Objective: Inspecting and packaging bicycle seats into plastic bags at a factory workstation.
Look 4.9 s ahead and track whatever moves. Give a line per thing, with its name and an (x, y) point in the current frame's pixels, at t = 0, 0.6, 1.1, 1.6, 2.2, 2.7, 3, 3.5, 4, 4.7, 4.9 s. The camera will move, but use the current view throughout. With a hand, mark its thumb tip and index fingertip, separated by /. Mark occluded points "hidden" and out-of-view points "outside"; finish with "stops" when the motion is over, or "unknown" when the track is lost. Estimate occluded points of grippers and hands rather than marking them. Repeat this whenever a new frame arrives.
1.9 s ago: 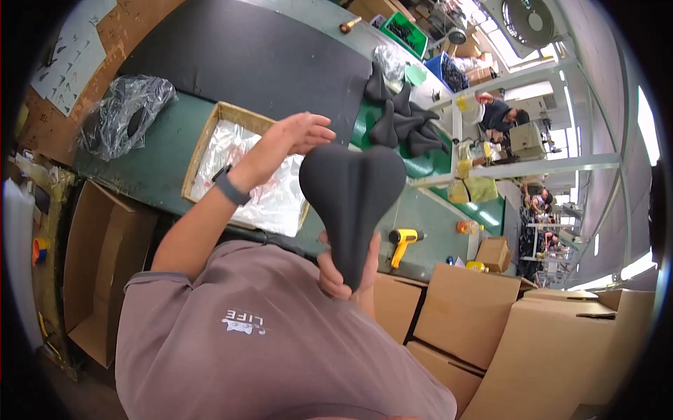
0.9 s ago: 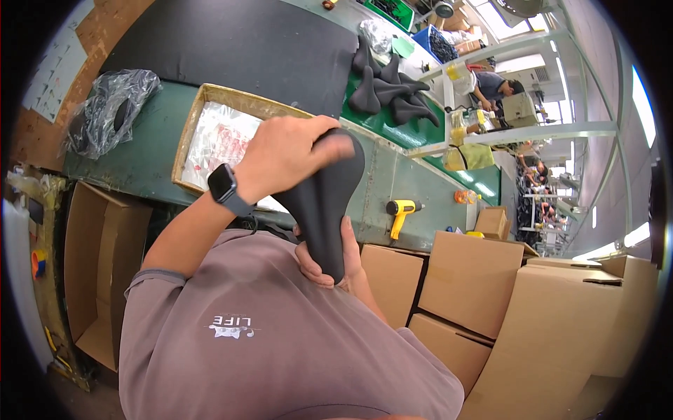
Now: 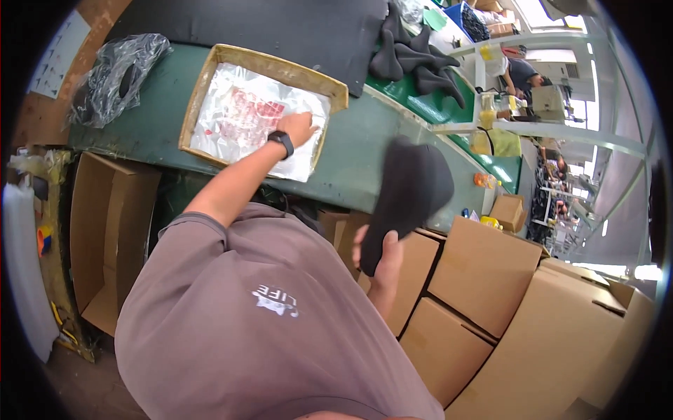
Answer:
black bicycle seat: (408, 194) (358, 165) (350, 101) (378, 129) (342, 67) (175, 67) stops
black bicycle seat: (386, 60) (386, 60) (386, 60) (386, 60) (386, 60) (387, 63) (388, 67) (342, 199) (364, 109) (388, 168) (414, 185)
clear plastic bag with red print: (256, 121) (280, 140) (267, 125) (299, 103) (357, 55) (177, 65) stops
left hand: (318, 125)/(307, 121) (291, 106)/(295, 110) (227, 93)/(234, 92) (274, 60)/(283, 66) (354, 57)/(346, 59) (213, 41)/(201, 22) (293, 78)/(292, 56) (315, 109)/(324, 102) (391, 209)/(404, 193) (301, 139)/(293, 134) (302, 139)/(297, 136)
right hand: (389, 228)/(368, 221) (339, 205)/(332, 189) (336, 165)/(314, 137) (358, 170)/(371, 138) (354, 90)/(363, 76) (382, 42)/(402, 39) (375, 44)/(389, 45) (336, 221)/(355, 215) (388, 160)/(359, 147) (411, 209)/(361, 206) (381, 214)/(375, 197)

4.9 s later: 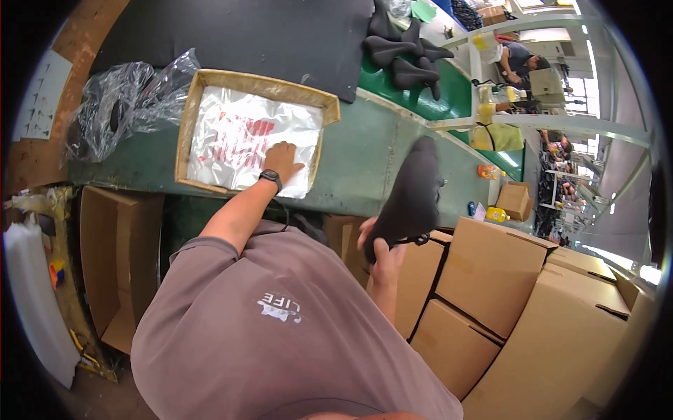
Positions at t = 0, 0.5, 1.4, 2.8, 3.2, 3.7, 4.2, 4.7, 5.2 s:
black bicycle seat: (410, 199) (352, 184) (282, 116) (183, 33) stops
black bicycle seat: (432, 63) (432, 63) (432, 63) (432, 63) (415, 63) (397, 121) (431, 155) (334, 183) (376, 195)
clear plastic bag with red print: (252, 142) (249, 141) (243, 150) (187, 31) stops
left hand: (296, 155)/(290, 153) (293, 157)/(288, 155) (230, 149)/(241, 151) (203, 77)/(204, 71) (269, 159)/(271, 149) (279, 151)/(282, 140) (326, 162)/(329, 150) (351, 118)/(344, 116) (290, 149)/(282, 144)
right hand: (377, 236)/(371, 216) (339, 204)/(339, 207) (270, 152)/(271, 145) (357, 111)/(358, 107) (393, 63)/(411, 76) (385, 147)/(394, 145) (393, 176)/(376, 161) (368, 206)/(319, 228) (383, 230)/(347, 254)

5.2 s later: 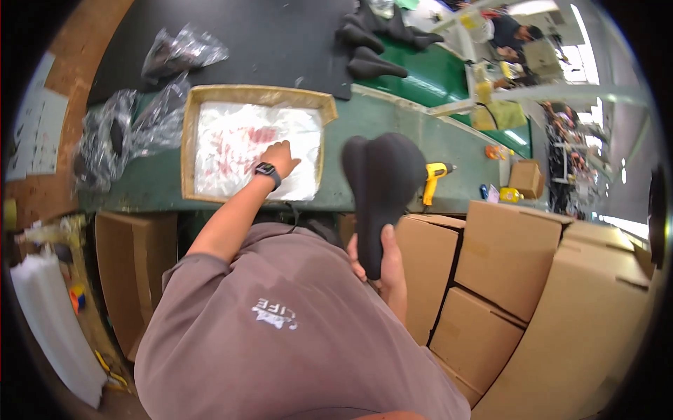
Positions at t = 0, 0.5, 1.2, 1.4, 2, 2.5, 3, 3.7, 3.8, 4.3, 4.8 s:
black bicycle seat: (381, 189) (381, 205) (302, 138) (322, 123) (312, 117) (209, 69) (166, 88) stops
black bicycle seat: (372, 66) (372, 66) (372, 66) (372, 66) (372, 66) (365, 65) (368, 117) (355, 193) (355, 182) (278, 140) (331, 125)
clear plastic bag with red print: (252, 149) (255, 152) (261, 164) (265, 156) (274, 110) (200, 70) (165, 88) stops
clear plastic bag with red print: hidden hidden hidden hidden hidden (256, 142) (256, 142) (258, 147) (254, 150) (247, 168) (264, 181)
left hand: (296, 153)/(288, 149) (298, 141)/(289, 143) (263, 159)/(271, 164) (224, 146)/(231, 146) (272, 58)/(278, 63) (174, 38)/(176, 39) (300, 143)/(292, 138) (293, 145)/(291, 148) (283, 142)/(285, 145) (274, 180)/(276, 175) (197, 184)/(203, 180)
right hand: (391, 223)/(359, 250) (356, 230)/(366, 227) (299, 160)/(303, 158) (320, 152)/(310, 148) (345, 128)/(351, 89) (385, 66)/(392, 51) (370, 145)/(388, 123) (354, 202)/(341, 207) (353, 194)/(344, 198) (295, 175)/(283, 170) (355, 169)/(335, 165)

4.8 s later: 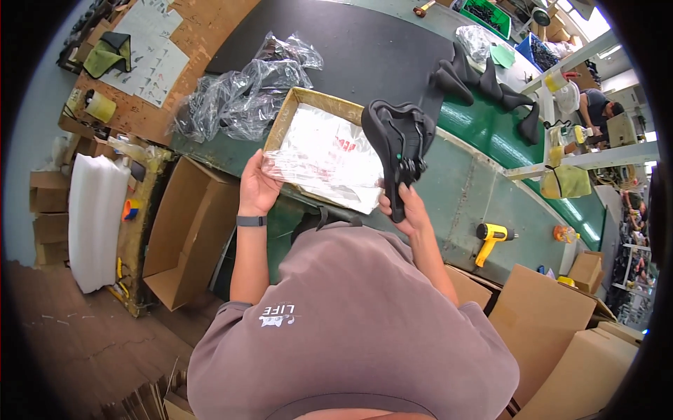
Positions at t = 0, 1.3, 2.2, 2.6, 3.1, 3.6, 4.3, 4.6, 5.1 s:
black bicycle seat: (399, 147) (297, 59) hidden hidden hidden hidden hidden hidden hidden
black bicycle seat: (450, 83) (457, 88) (447, 182) (417, 183) (474, 84) outside hidden hidden (450, 152)
clear plastic bag with red print: (324, 170) (297, 59) hidden hidden hidden hidden hidden hidden hidden
left hand: (270, 150)/(275, 150) (328, 138)/(319, 123) (393, 182)/(395, 166) (443, 211)/(465, 182) (333, 184)/(331, 173) (340, 164)/(340, 152) (376, 172)/(375, 161) (379, 166)/(378, 156) (393, 180)/(393, 169)
right hand: (401, 183)/(387, 176) (461, 102)/(469, 92) (450, 212)/(428, 203) (443, 213)/(411, 208) (466, 96)/(461, 103) outside unknown

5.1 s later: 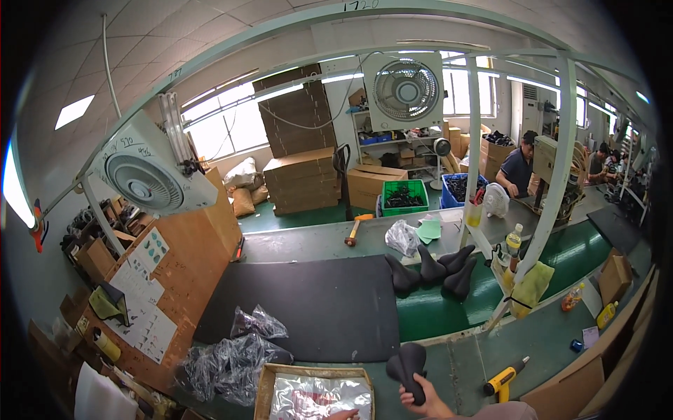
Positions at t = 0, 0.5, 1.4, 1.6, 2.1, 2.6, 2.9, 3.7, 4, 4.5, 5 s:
black bicycle seat: (408, 369) (384, 412) outside outside outside (346, 386) (397, 348) (361, 326) (300, 329) hidden hidden
black bicycle seat: (460, 280) (460, 280) (460, 280) (460, 280) (460, 280) (460, 280) (460, 280) (460, 280) (431, 286) (417, 388) outside
clear plastic bag with red print: (319, 398) (319, 398) (319, 398) (319, 398) (321, 400) (314, 399) (353, 377) (341, 343) (274, 342) (273, 330) (273, 330)
left hand: (363, 416)/(362, 407) outside/(412, 404) (359, 411)/(353, 409) (356, 414)/(352, 407) (350, 413)/(345, 411) (348, 408)/(353, 404) (340, 372)/(342, 360) (323, 320)/(327, 321) (296, 351)/(291, 347) (355, 355)/(351, 351) (365, 408)/(358, 407)
right hand: (415, 371)/(406, 381) (414, 418)/outside outside outside outside (350, 405)/(346, 403) (386, 379)/(390, 369) (411, 323)/(420, 319) (426, 292)/(443, 295) (408, 390)/(422, 397) outside

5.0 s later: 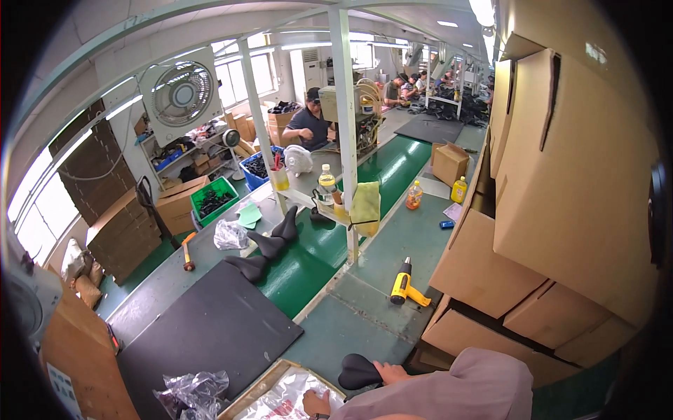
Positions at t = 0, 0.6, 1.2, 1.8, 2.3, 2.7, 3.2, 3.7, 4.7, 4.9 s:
black bicycle seat: (360, 373) (343, 369) (313, 405) (337, 379) (317, 351) (219, 377) (223, 370) stops
black bicycle seat: (248, 267) (248, 267) (248, 267) (248, 267) (248, 267) (248, 267) (243, 262) (291, 310) (297, 307) (297, 307)
black bicycle seat: (321, 218) (321, 218) (321, 218) (321, 218) (321, 218) (321, 218) (321, 218) (321, 218) (297, 237) (291, 275)
clear plastic bag with red print: (292, 399) (289, 410) outside (297, 391) (311, 338) (216, 374) (225, 369) stops
left hand: (323, 388)/(318, 392) (293, 409)/(295, 408) outside (335, 404)/(335, 400) (303, 382)/(300, 372) (220, 381)/(218, 383) (245, 370)/(248, 378) (245, 374)/(248, 382) stops
right hand: (382, 379)/(376, 361) (362, 391)/(347, 387) outside (361, 402)/(353, 373) (327, 371)/(325, 354) (330, 395)/(319, 394) (244, 274)/(244, 257) (266, 284)/(268, 278) (295, 235)/(308, 229) (293, 260)/(299, 264)

